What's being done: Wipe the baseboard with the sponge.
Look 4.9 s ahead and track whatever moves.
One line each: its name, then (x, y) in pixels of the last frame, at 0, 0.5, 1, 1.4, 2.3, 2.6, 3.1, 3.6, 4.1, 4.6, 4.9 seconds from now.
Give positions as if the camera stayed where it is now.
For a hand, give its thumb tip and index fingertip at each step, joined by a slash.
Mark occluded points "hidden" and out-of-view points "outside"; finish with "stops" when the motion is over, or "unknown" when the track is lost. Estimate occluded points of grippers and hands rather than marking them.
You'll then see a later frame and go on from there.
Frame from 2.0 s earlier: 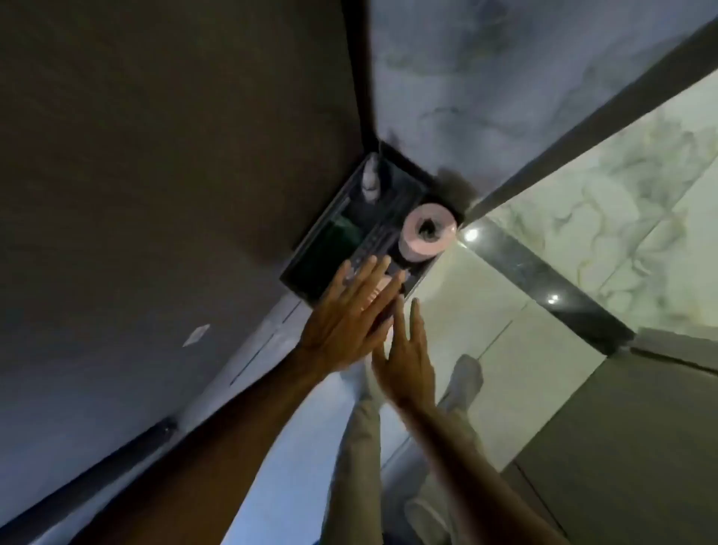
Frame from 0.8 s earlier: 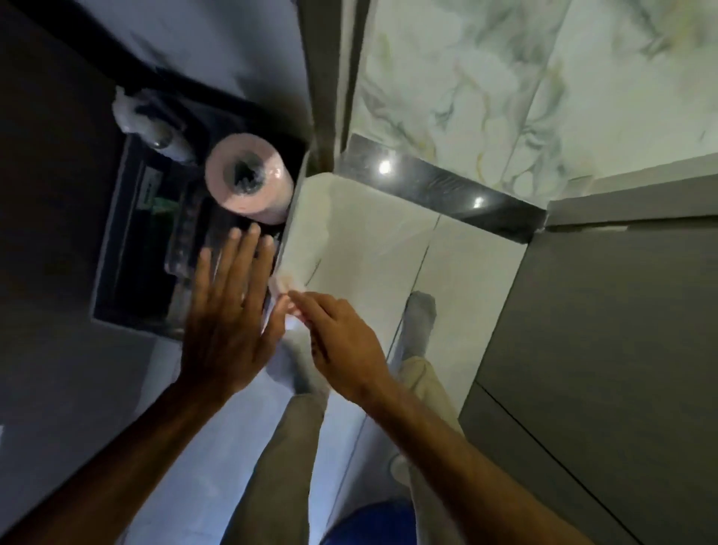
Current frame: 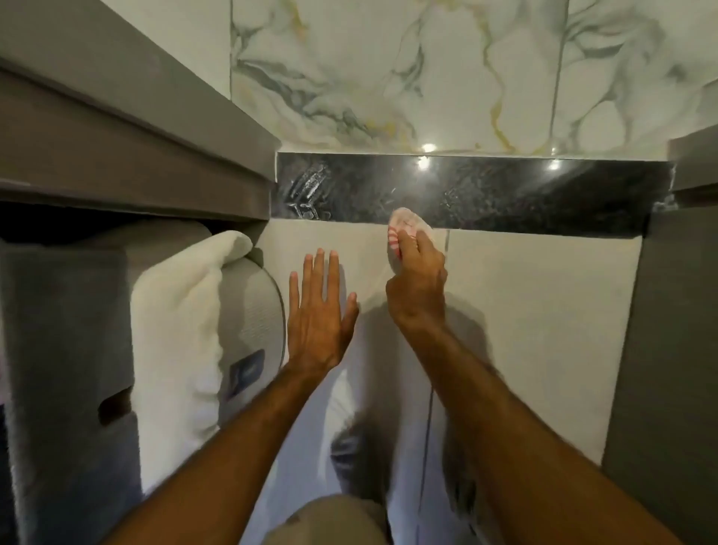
pink and white striped cleaning sponge: (407, 233) (385, 196) (368, 189) (327, 230) (295, 211) (333, 173) (346, 174) (326, 193) (287, 194) (304, 172) (386, 215)
left hand: (359, 289)/(331, 252) (342, 273)/(327, 244) (328, 279)/(306, 253) (324, 280)/(295, 255) (315, 277)/(287, 253) (316, 275)/(290, 253) (317, 277)/(293, 253) (316, 276)/(292, 252) (325, 274)/(294, 254) (319, 275)/(295, 250) (322, 274)/(300, 247)
right hand: (395, 258)/(409, 226) (360, 206)/(384, 174) (347, 198)/(366, 165) (329, 256)/(324, 223) (299, 239)/(287, 205) (315, 193)/(323, 152) (325, 195)/(335, 154) (311, 217)/(313, 178) (281, 222)/(272, 184) (300, 203)/(291, 163) (377, 241)/(376, 201)

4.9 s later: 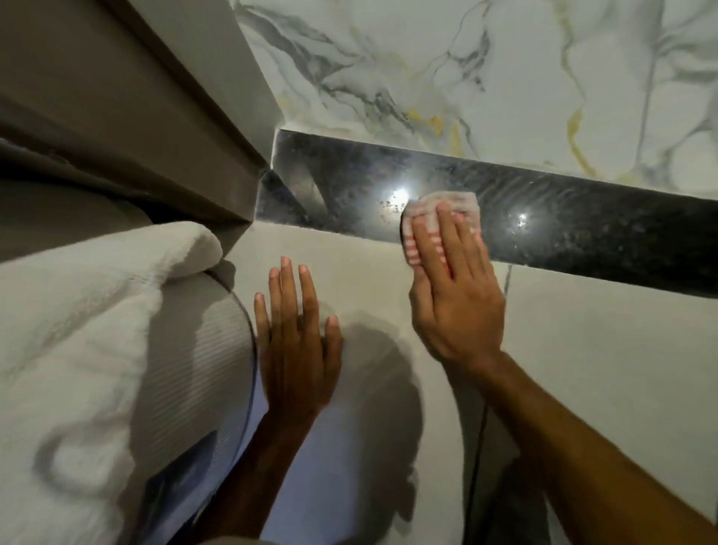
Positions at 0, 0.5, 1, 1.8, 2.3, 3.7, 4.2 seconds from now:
pink and white striped cleaning sponge: (442, 231) (558, 256) (637, 279) (677, 211) outside (611, 229) (465, 195)
left hand: (326, 310)/(296, 267) (405, 318)/(389, 266) (447, 313)/(434, 257) (487, 313)/(474, 259) (488, 313)/(476, 258) (416, 307)/(395, 255) (328, 319)/(304, 269)
right hand: (415, 269)/(422, 212) (515, 280)/(548, 233) (584, 300)/(626, 254) (638, 226)/(688, 188) (706, 222)/outside (554, 225)/(615, 204) (433, 220)/(460, 162)

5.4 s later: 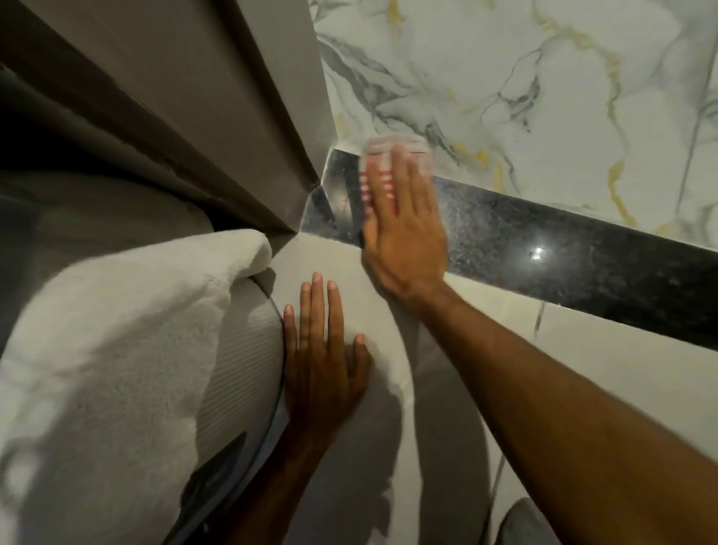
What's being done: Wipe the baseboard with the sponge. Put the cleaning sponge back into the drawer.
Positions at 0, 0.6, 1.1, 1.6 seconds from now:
pink and white striped cleaning sponge: (395, 179) (377, 201) (414, 196) outside
right hand: (366, 207)/(388, 152) (361, 235)/(371, 181) (397, 231)/(406, 182) outside

